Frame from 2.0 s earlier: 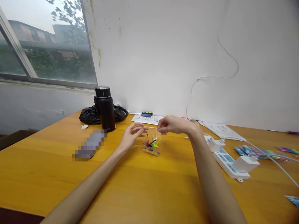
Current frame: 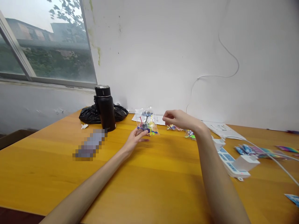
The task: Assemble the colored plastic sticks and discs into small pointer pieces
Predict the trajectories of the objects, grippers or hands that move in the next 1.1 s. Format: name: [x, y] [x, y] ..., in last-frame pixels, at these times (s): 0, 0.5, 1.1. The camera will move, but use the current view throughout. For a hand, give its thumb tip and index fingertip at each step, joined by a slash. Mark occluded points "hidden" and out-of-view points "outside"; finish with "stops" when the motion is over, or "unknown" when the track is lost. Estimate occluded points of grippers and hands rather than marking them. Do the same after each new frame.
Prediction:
small clear bag of colored pieces: [147, 123] [144, 121] [150, 105]
left hand: [148, 131]/[148, 128] [148, 130]/[143, 124] [144, 132]/[143, 117]
right hand: [163, 120]/[164, 123] [154, 127]/[155, 128] [149, 114]/[148, 111]

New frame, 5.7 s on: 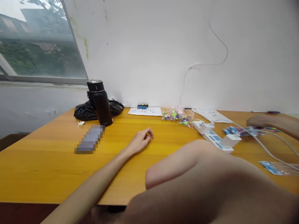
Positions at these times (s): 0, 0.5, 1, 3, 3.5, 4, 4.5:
bunch of clear bags of colored pieces: [173, 114] [173, 114] [173, 114] [177, 116] [166, 118] [131, 113] [132, 117]
left hand: [148, 137]/[153, 137] [149, 138]/[152, 138] [149, 137]/[152, 137] [181, 115]/[177, 112] [167, 114]/[160, 111] [134, 111]/[127, 107] [130, 111]/[126, 106]

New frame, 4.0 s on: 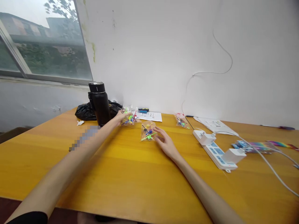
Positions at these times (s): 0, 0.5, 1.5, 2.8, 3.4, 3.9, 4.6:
small clear bag of colored pieces: [148, 132] [149, 132] [150, 129] [142, 111] [140, 117] stops
clear plastic parts bag: [181, 120] [181, 120] [181, 120] [181, 120] [181, 120] [174, 118] [164, 115]
left hand: [133, 115]/[127, 110] [130, 115]/[126, 109] [155, 139]/[157, 134] [140, 102]/[138, 102] [137, 109]/[136, 106] unknown
right hand: [156, 137]/[153, 130] [156, 139]/[153, 132] [166, 135]/[163, 131] [166, 136]/[162, 134] [165, 136]/[161, 134] [172, 133]/[169, 131] [174, 132]/[171, 130]

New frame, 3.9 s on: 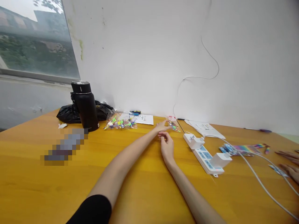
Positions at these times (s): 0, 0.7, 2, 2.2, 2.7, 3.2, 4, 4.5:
clear plastic parts bag: [165, 122] [154, 119] [129, 122] stops
right hand: [162, 137]/[160, 135] [164, 136]/[161, 135] [156, 143]/[152, 143] [154, 141]/[154, 142] [152, 142]/[158, 149] stops

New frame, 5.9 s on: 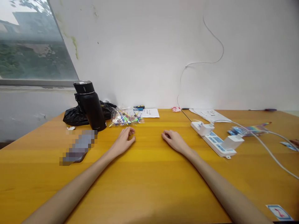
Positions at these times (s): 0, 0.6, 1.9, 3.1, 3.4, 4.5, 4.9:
clear plastic parts bag: [136, 118] [136, 118] [142, 119] [147, 134] [147, 140] [145, 132] [146, 134]
green plastic pointer: hidden hidden hidden [139, 130] [140, 137] [142, 130] [149, 136]
cluster of colored plastic sticks and discs: hidden hidden hidden [150, 138] [150, 144] [160, 145] [162, 148]
left hand: [134, 137]/[135, 134] [136, 131]/[137, 121] [145, 121]/[143, 121] [140, 136]/[139, 120] [142, 142]/[144, 128] [136, 133]/[136, 116] [142, 139]/[143, 120]
right hand: [163, 134]/[166, 139] [164, 134]/[168, 139] [164, 134]/[168, 139] [160, 135]/[156, 135] [157, 143]/[153, 139] [160, 138]/[157, 140] [154, 143]/[152, 143]

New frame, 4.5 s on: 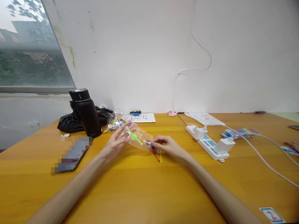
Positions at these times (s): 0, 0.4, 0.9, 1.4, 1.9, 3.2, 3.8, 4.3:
clear plastic parts bag: [139, 138] [140, 140] [133, 132] [118, 133] [117, 137] [112, 138] stops
black plastic pointer: hidden hidden [154, 142] [154, 142] [154, 142] [150, 137] [141, 144] [141, 143]
green plastic pointer: [135, 136] [142, 142] [158, 143] [165, 147] [154, 154] [154, 154] [154, 154] hidden
left hand: [130, 139]/[130, 122] [136, 145]/[137, 126] [123, 132]/[122, 120] [111, 131]/[110, 126] [122, 139]/[127, 135] [143, 152]/[146, 152] [142, 147]/[142, 151] [143, 149]/[146, 154]
right hand: [154, 144]/[152, 145] [149, 148]/[147, 149] [162, 135]/[163, 140] [161, 138]/[160, 140] [160, 138]/[159, 140] [154, 137]/[154, 140] [142, 152]/[141, 144] [144, 154]/[139, 149]

